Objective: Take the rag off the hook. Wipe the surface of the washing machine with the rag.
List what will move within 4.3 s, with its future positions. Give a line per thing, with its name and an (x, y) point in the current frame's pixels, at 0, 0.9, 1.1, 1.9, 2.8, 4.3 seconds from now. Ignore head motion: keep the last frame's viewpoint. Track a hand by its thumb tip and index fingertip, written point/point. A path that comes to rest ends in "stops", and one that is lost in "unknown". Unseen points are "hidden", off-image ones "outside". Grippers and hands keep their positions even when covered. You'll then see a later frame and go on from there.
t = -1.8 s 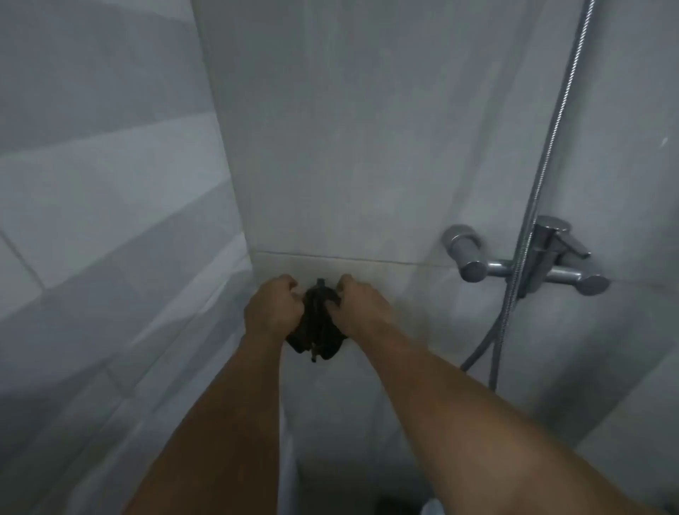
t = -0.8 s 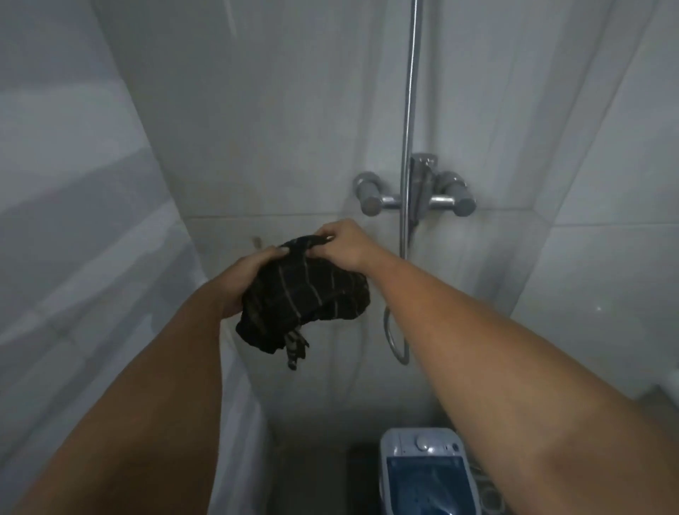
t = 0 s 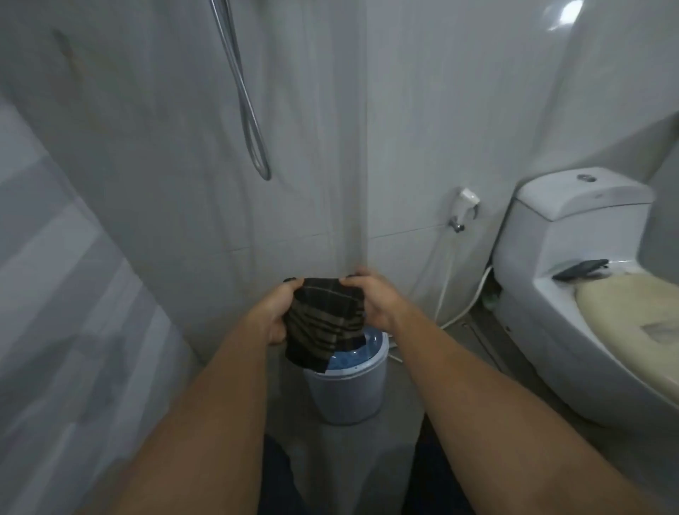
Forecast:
dark plaid rag: (324, 319) (330, 320) (343, 309) (335, 341) (299, 308) (305, 310)
left hand: (306, 282)/(323, 297) (297, 284)/(288, 277) (333, 334)/(296, 238) (306, 319)/(308, 329) (295, 344)/(301, 345) (296, 345)/(299, 343)
right hand: (336, 285)/(348, 278) (349, 294)/(349, 292) (354, 271)/(349, 286) (333, 341)/(326, 346) (309, 320)/(305, 307) (316, 321)/(310, 311)

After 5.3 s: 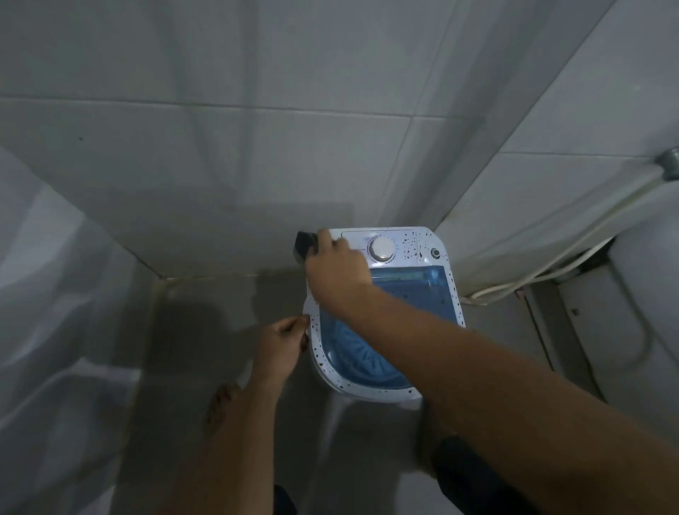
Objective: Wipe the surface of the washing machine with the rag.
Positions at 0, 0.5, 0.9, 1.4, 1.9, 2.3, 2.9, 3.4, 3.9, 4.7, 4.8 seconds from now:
dark plaid rag: (307, 246) (336, 250) (323, 231) (313, 262) (382, 220) (419, 232) (407, 257) (376, 224) (348, 235) (334, 260) (352, 229)
right hand: (323, 266)/(319, 249) (358, 279)/(345, 251) (343, 258)/(332, 231) (332, 289)/(319, 260) (387, 225)/(388, 210) (430, 254)/(425, 228) (414, 289)/(409, 259) (396, 235)/(378, 222) (367, 240)/(344, 228) (362, 278)/(345, 258) (371, 256)/(361, 230)

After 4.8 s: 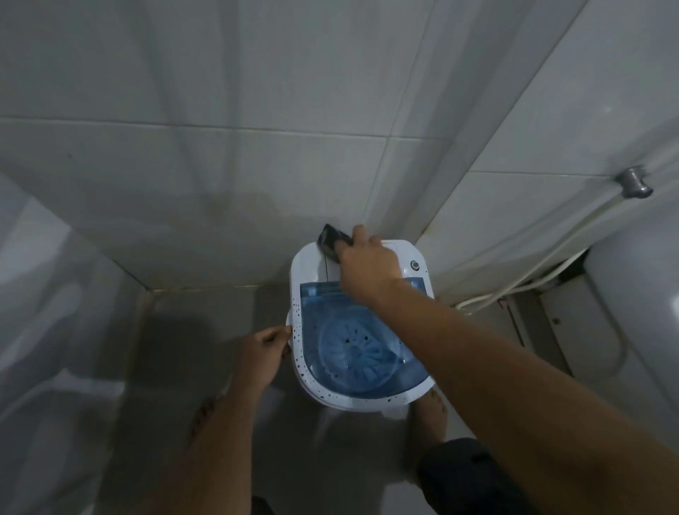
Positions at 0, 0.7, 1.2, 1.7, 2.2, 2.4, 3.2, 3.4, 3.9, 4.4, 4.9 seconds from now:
dark plaid rag: (333, 242) (392, 283) (431, 281) (421, 258) (438, 355) (439, 346) (387, 400) (402, 388) (332, 399) (296, 354) (287, 269)
right hand: (352, 269)/(343, 243) (404, 320)/(396, 282) (439, 293)/(433, 275) (429, 260)/(427, 246) (437, 373)/(443, 345) (437, 361)/(443, 334) (396, 425)/(386, 397) (409, 416)/(405, 384) (353, 429)/(331, 399) (317, 368)/(304, 347) (310, 279)/(302, 263)

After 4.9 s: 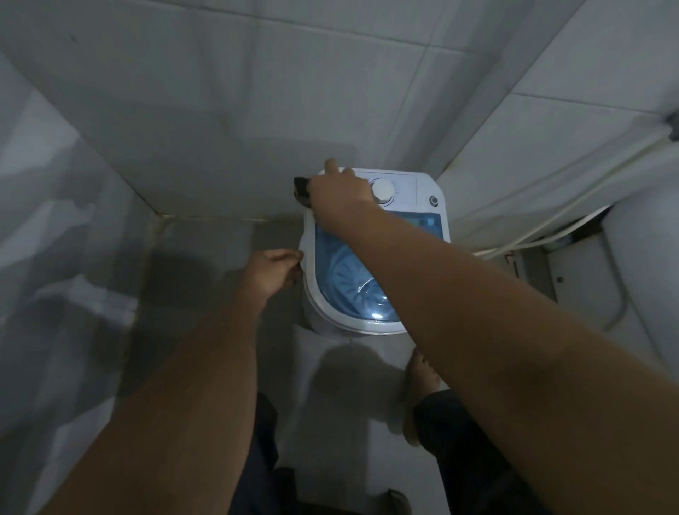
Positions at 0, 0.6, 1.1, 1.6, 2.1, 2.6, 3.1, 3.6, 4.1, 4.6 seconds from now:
dark plaid rag: (303, 191) (311, 181) (313, 182) (311, 173) (308, 199) (322, 224) (331, 307) (310, 273) (318, 276) (354, 223)
right hand: (327, 202)/(319, 186) (331, 195)/(321, 176) (333, 197)/(321, 180) (332, 189)/(320, 172) (323, 212)/(316, 197) (329, 230)/(317, 211) (335, 307)/(310, 288) (324, 292)/(305, 270) (330, 282)/(315, 267) (353, 235)/(355, 204)

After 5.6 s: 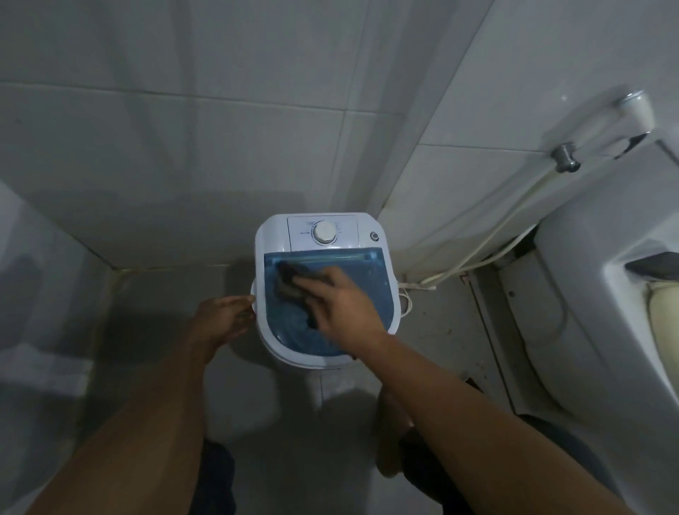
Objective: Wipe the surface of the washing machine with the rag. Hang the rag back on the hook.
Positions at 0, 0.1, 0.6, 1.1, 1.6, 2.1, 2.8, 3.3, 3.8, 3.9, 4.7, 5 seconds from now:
dark plaid rag: (296, 284) (340, 260) (265, 363) (291, 351) (339, 341) (350, 310) (257, 212) (262, 304) (248, 269) (243, 337) (424, 297) hidden
left hand: (255, 299)/(256, 300) (254, 299)/(256, 300) (255, 298)/(255, 299) (255, 300)/(256, 302) (254, 299)/(255, 300) (253, 300)/(254, 300) (254, 297)/(255, 299) (249, 304)/(253, 301) (238, 308)/(247, 309) (226, 310)/(236, 315) unknown
right hand: (310, 301)/(297, 279) (354, 267)/(347, 241) (292, 379)/(266, 355) (299, 366)/(288, 339) (347, 360)/(343, 329) (364, 318)/(367, 284) (268, 222)/(258, 204) (279, 320)/(256, 292) (267, 296)/(248, 266) (270, 376)/(254, 347) (501, 347)/(486, 240) unknown

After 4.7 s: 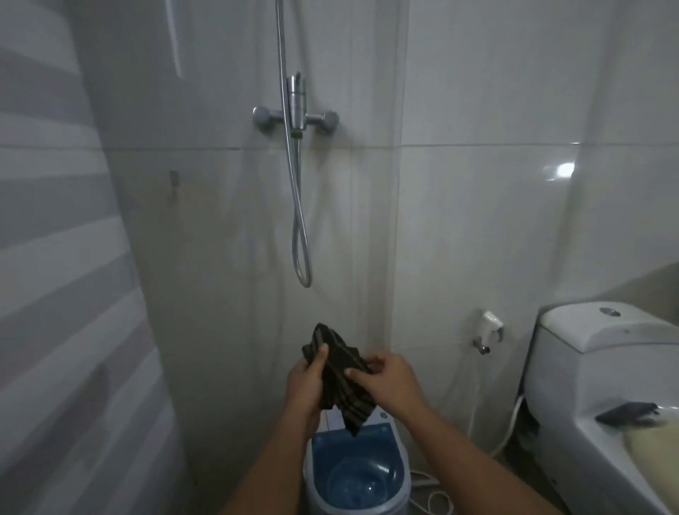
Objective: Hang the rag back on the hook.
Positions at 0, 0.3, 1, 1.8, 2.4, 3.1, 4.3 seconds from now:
dark plaid rag: (339, 376) (346, 348) (343, 318) (334, 306) (271, 279) (164, 229) (178, 200)
left hand: (330, 347)/(336, 354) (329, 320)/(316, 339) (327, 296)/(338, 290) (315, 299)/(326, 293) (248, 253)/(252, 247) (136, 196)/(140, 198) (152, 179)/(156, 176)
right hand: (342, 374)/(355, 367) (344, 323)/(357, 321) (367, 293)/(370, 303) (345, 280)/(345, 275) (284, 226)/(270, 216) (192, 190)/(182, 191) (190, 171)/(184, 169)

